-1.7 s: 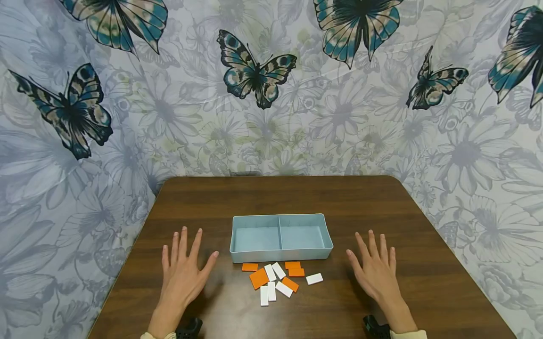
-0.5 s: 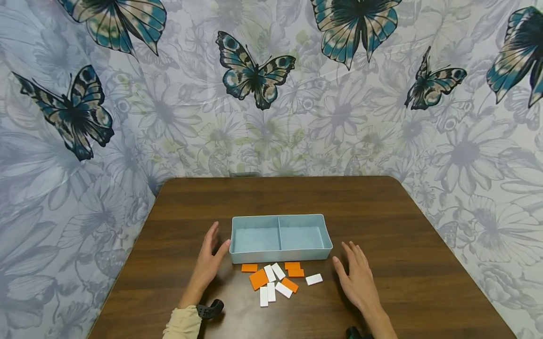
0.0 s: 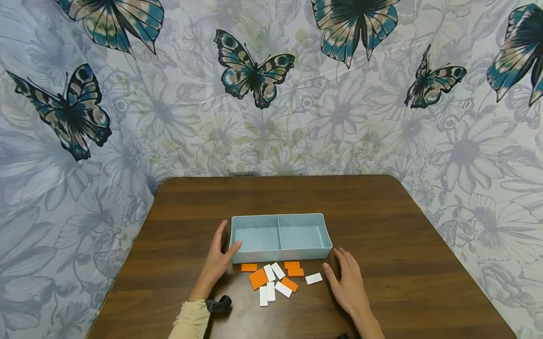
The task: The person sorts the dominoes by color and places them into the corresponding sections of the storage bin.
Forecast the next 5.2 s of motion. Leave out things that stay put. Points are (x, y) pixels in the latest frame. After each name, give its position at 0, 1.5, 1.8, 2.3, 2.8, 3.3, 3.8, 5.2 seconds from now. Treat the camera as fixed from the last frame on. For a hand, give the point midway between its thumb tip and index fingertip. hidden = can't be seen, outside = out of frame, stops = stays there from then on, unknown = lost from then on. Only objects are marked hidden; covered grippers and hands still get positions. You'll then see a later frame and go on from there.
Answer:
right hand: (330, 258) (316, 280) (312, 278) (303, 277) (300, 276) (297, 283) (288, 285) (288, 282)

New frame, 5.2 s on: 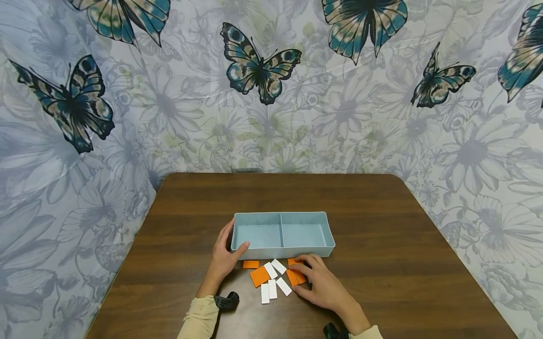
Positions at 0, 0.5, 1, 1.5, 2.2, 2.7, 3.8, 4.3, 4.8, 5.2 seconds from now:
orange domino: (293, 278) (293, 278) (292, 273) (289, 265) (280, 243) (270, 235) (251, 230) (245, 232) (242, 237) (240, 238)
right hand: (291, 281) (291, 281) (290, 277) (288, 269) (279, 247) (268, 238) (249, 232) (243, 234) (239, 239) (238, 241)

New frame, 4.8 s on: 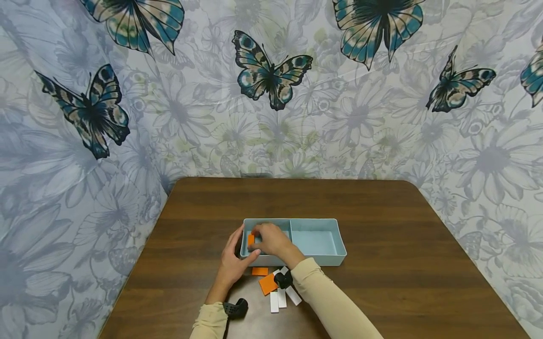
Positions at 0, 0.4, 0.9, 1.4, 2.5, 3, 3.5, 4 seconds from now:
right hand: (249, 243) (247, 246) (246, 247) (247, 249) (257, 238) (262, 238) (268, 245) (277, 256)

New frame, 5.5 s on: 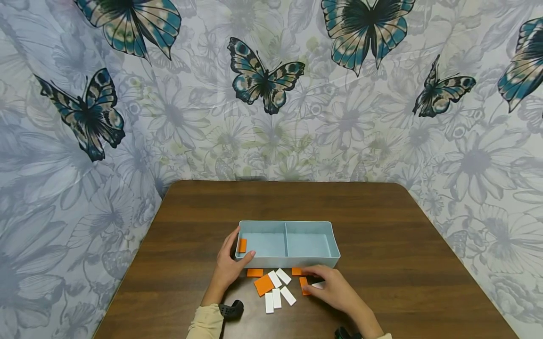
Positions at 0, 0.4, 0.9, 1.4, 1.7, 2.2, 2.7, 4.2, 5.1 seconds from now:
orange domino: (305, 286) (304, 286) (303, 286) (303, 286) (303, 286) (302, 287) (302, 288) (295, 266) (280, 246)
right hand: (302, 282) (304, 286) (304, 288) (302, 289) (302, 289) (300, 290) (300, 292) (294, 270) (278, 249)

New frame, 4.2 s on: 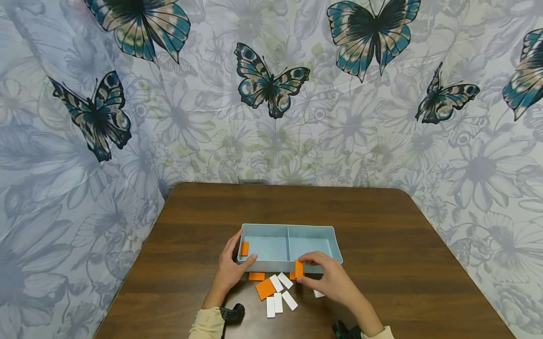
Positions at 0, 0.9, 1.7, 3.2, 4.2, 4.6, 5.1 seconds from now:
orange domino: (299, 269) (283, 249) (269, 246) (254, 248) stops
right hand: (297, 274) (281, 252) (267, 249) (251, 250) (250, 251) (250, 251) (254, 246)

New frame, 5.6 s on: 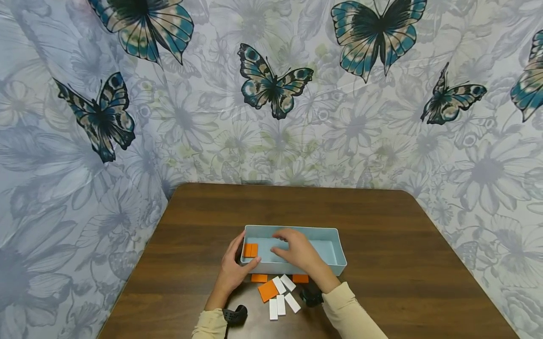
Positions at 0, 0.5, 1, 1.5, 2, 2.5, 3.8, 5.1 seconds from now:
right hand: (271, 245) (279, 251) (288, 265) (296, 280) (301, 284) (301, 291) (301, 289) (290, 276)

